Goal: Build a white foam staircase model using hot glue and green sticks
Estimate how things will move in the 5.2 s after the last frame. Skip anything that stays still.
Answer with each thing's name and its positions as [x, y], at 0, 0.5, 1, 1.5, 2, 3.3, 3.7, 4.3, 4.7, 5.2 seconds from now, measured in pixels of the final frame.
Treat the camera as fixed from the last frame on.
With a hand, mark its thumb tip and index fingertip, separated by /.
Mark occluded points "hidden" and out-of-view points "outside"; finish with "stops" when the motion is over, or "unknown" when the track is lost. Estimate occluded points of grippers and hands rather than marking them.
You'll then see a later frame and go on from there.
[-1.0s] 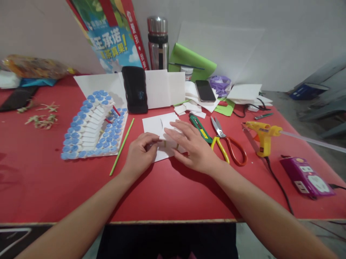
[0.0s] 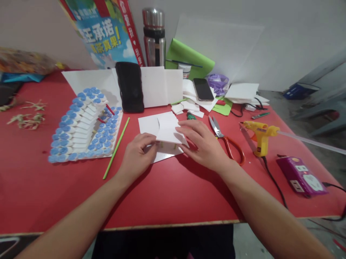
white foam staircase model on plain white base: [164, 135] [163, 135] [166, 137] [174, 127] [173, 121] [162, 128] [164, 157] [159, 141] stops
left hand: [157, 145]/[161, 145] [151, 144]/[158, 141] [137, 132]/[146, 131] [146, 136]/[149, 125] [144, 127]/[148, 117] [122, 116]/[129, 116] [114, 131]/[125, 131] [139, 148]/[135, 139] [135, 119]/[132, 113] [133, 123]/[134, 115]
right hand: [182, 144]/[174, 131] [179, 144]/[169, 137] [188, 132]/[178, 123] [198, 117]/[187, 111] [197, 115]/[186, 112] [195, 122]/[192, 130] [180, 123]/[177, 129] [176, 156]/[167, 155] [167, 167]/[160, 164] [165, 158]/[157, 152]

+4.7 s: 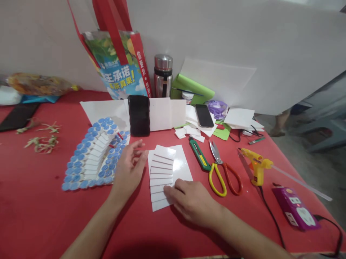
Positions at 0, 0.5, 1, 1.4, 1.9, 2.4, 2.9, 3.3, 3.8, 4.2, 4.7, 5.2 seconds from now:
left hand: [147, 152]/[143, 143] [144, 154]/[144, 144] [145, 154]/[146, 145] [145, 154]/[145, 145] [145, 153]/[145, 145] [139, 152]/[142, 144] stops
right hand: [173, 197]/[166, 192] [172, 188]/[164, 181] [173, 184]/[166, 174] [172, 182]/[167, 168] [172, 181]/[170, 161] [182, 179]/[185, 164] [172, 200]/[163, 195] [169, 199]/[161, 190] [167, 194]/[162, 183] [168, 191]/[163, 179] [169, 187]/[165, 173] [171, 183]/[167, 166]

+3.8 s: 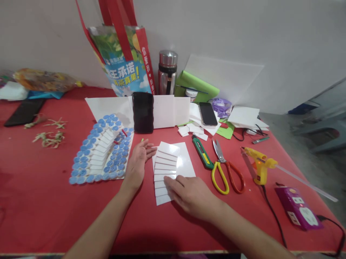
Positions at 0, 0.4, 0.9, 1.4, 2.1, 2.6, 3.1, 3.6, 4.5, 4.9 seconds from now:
left hand: [142, 148]/[148, 141] [142, 148]/[148, 140] [142, 147]/[148, 141] [142, 147]/[148, 141] [141, 147]/[145, 142] [150, 140]/[155, 142] [153, 136]/[158, 138] [153, 142]/[158, 140] stops
right hand: [171, 190]/[166, 179] [171, 187]/[166, 176] [173, 183]/[168, 170] [175, 180]/[171, 163] [184, 187]/[190, 168] [186, 199]/[192, 174] [184, 199]/[191, 173] [184, 198]/[192, 173] [161, 204]/[160, 176] [162, 202]/[162, 174]

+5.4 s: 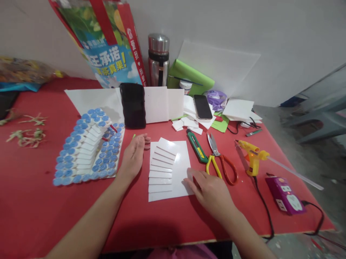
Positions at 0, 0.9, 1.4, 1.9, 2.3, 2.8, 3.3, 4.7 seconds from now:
white foam staircase model on plain white base: [169, 169] [169, 169] [169, 169] [169, 169] [169, 169] [165, 169] [173, 181] [170, 179]
left hand: [143, 136]/[148, 136] [141, 137]/[148, 136] [142, 137]/[148, 136] [155, 162]/[150, 156] [152, 164]/[148, 154] [149, 162]/[145, 152] [154, 161]/[153, 147] [157, 160]/[155, 150]
right hand: [188, 178]/[190, 171] [187, 179]/[190, 166] [185, 178]/[190, 165] [188, 173]/[187, 164] [187, 176]/[184, 165] [194, 167]/[187, 161] [196, 179]/[185, 166] [187, 170]/[184, 146]

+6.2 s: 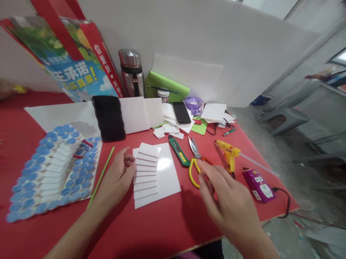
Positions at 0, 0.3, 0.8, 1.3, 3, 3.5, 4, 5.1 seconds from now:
scissors with yellow and red handles: [198, 160] [198, 160] [193, 150] [194, 154] [95, 205] [102, 194] [96, 209] [96, 209]
long green stick: [101, 177] [101, 177] [101, 177] [101, 177] [95, 179] [121, 153] [144, 131] [144, 130]
left hand: [136, 162]/[131, 148] [147, 171]/[129, 148] [153, 175]/[135, 148] [150, 177]/[135, 148] [82, 214]/[87, 219] unknown
right hand: [203, 188]/[199, 171] [200, 170]/[205, 172] [198, 155]/[200, 158] [200, 160]/[201, 160] outside/[96, 223] outside/[96, 214] [116, 249]/[108, 230] [175, 137]/[169, 137]

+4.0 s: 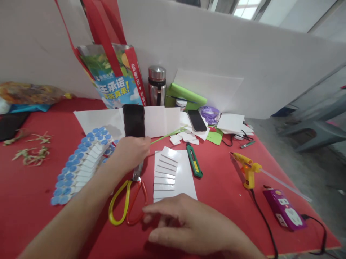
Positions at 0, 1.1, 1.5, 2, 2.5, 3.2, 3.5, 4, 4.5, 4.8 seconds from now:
small white foam rectangle: hidden hidden [174, 140] [185, 135] [180, 158] [151, 152] [137, 150] [145, 146] [143, 143] [144, 147]
yellow hot glue gun: [248, 166] [248, 166] [248, 166] [248, 166] [248, 166] [248, 166] [248, 166] [247, 163] [188, 156] [195, 150]
left hand: [150, 145]/[148, 148] [166, 153]/[160, 146] [163, 157]/[159, 147] [159, 154]/[157, 147] [164, 160]/[165, 146] [149, 147]/[148, 142] [143, 145]/[145, 135] [145, 137]/[155, 139] [138, 137]/[145, 134] [141, 141]/[151, 138]
right hand: [147, 241]/[137, 223] [193, 144]/[187, 143] [180, 140]/[172, 138] [185, 135]/[180, 132] [183, 154]/[173, 157] [242, 185]/[249, 197] [244, 173]/[246, 176] [236, 163]/[230, 163] [179, 165]/[176, 169] [187, 157]/[182, 170]

